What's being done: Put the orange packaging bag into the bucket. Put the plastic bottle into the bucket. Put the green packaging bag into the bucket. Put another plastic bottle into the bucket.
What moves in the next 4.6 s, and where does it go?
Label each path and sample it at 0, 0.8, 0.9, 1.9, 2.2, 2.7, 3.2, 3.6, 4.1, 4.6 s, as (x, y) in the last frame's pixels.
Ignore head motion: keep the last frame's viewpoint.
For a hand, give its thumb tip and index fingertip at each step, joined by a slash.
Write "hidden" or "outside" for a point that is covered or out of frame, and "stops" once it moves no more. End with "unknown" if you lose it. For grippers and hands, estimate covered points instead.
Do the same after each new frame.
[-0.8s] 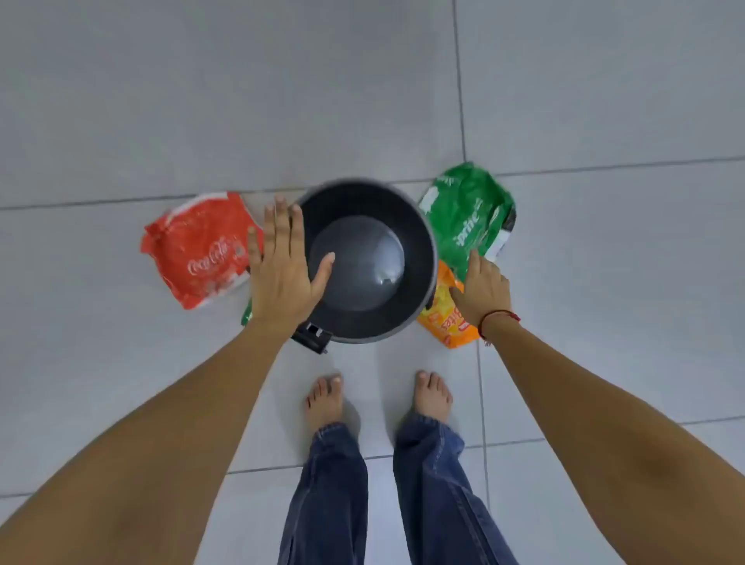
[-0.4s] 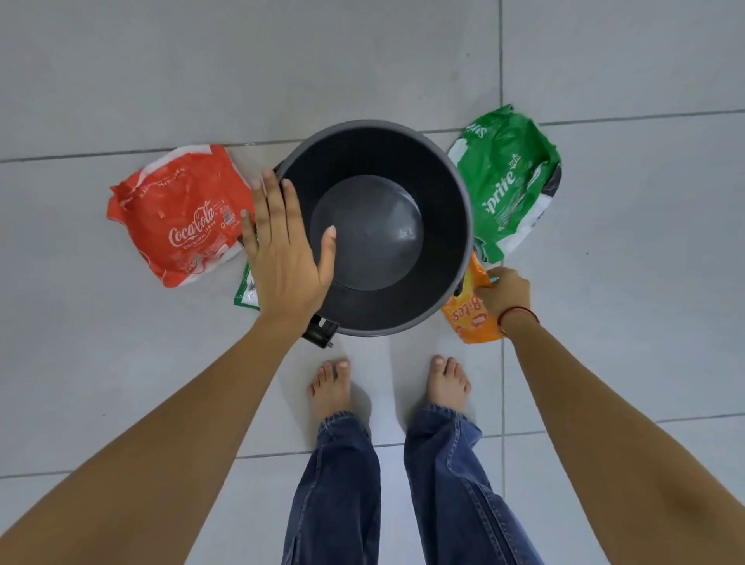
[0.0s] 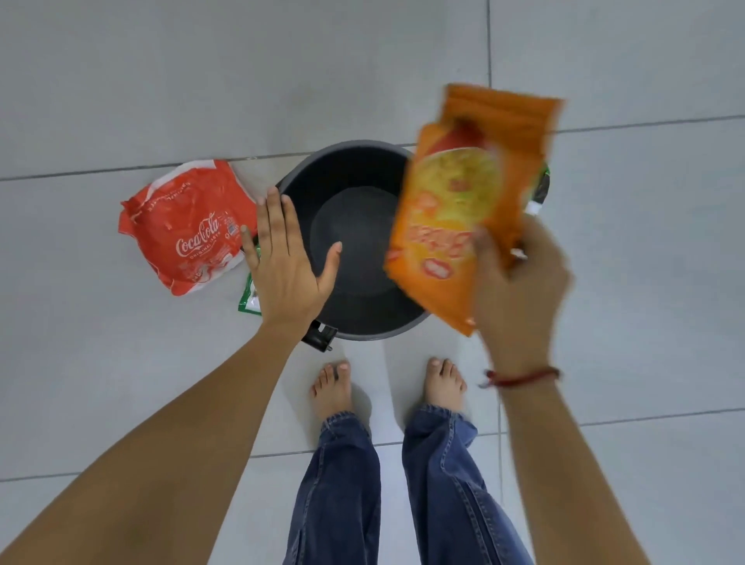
orange snack bag: (463, 204) (343, 289) stops
clear plastic bottle with teal cap: hidden hidden (479, 264) (353, 238) (353, 238) hidden hidden hidden hidden hidden
large green Sprite bag: (541, 186) (541, 186) (541, 186) (497, 181) (552, 148) (373, 214) (371, 229) stops
clear plastic bottle with teal cap: hidden hidden hidden hidden hidden hidden (318, 318) (336, 314) (255, 366) (352, 251)
left hand: (332, 240)/(278, 197) (321, 233)/(278, 196) (320, 233)/(277, 195) (320, 233)/(280, 195) (321, 236)/(282, 196) (296, 228)/(276, 189) (253, 288)/(240, 273) (342, 352)/(339, 339) (275, 386)/(247, 378) (265, 287)/(230, 269)
right hand: (478, 226)/(482, 229) (466, 300)/(480, 279) (465, 280)/(494, 269) (459, 215)/(470, 195) (512, 222)/(526, 169) (335, 287)/(329, 253) (350, 258)/(363, 209) (406, 217)/(458, 169) (412, 213)/(458, 171) (416, 212)/(459, 170)

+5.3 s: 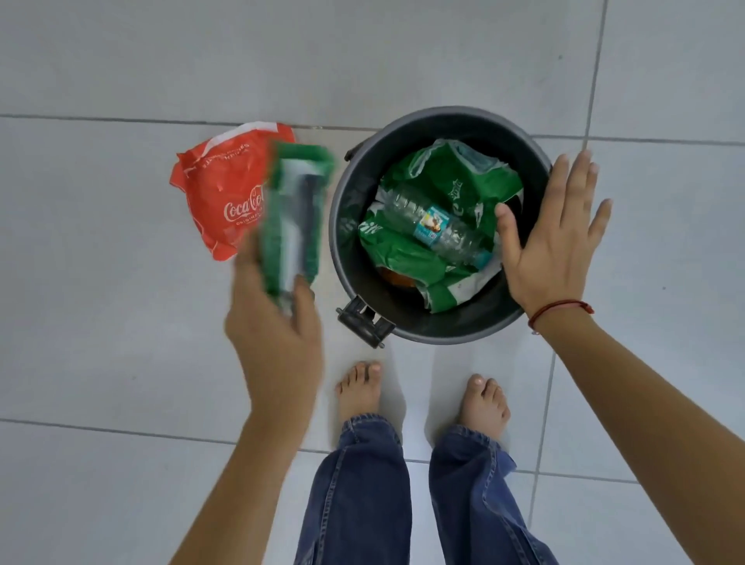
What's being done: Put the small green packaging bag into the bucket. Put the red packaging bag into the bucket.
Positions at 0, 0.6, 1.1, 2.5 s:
small green and white packet: (294, 221) (450, 225) (450, 225) hidden
red Coca-Cola bag: (233, 186) (233, 186) (255, 185) (424, 216)
left hand: (300, 285)/(266, 255) (433, 235)/(421, 189) (375, 357)/(375, 337) (455, 275)/(429, 194)
right hand: (507, 200)/(570, 156) (518, 198)/(570, 158) (515, 198)/(572, 157) (528, 194)/(566, 159)

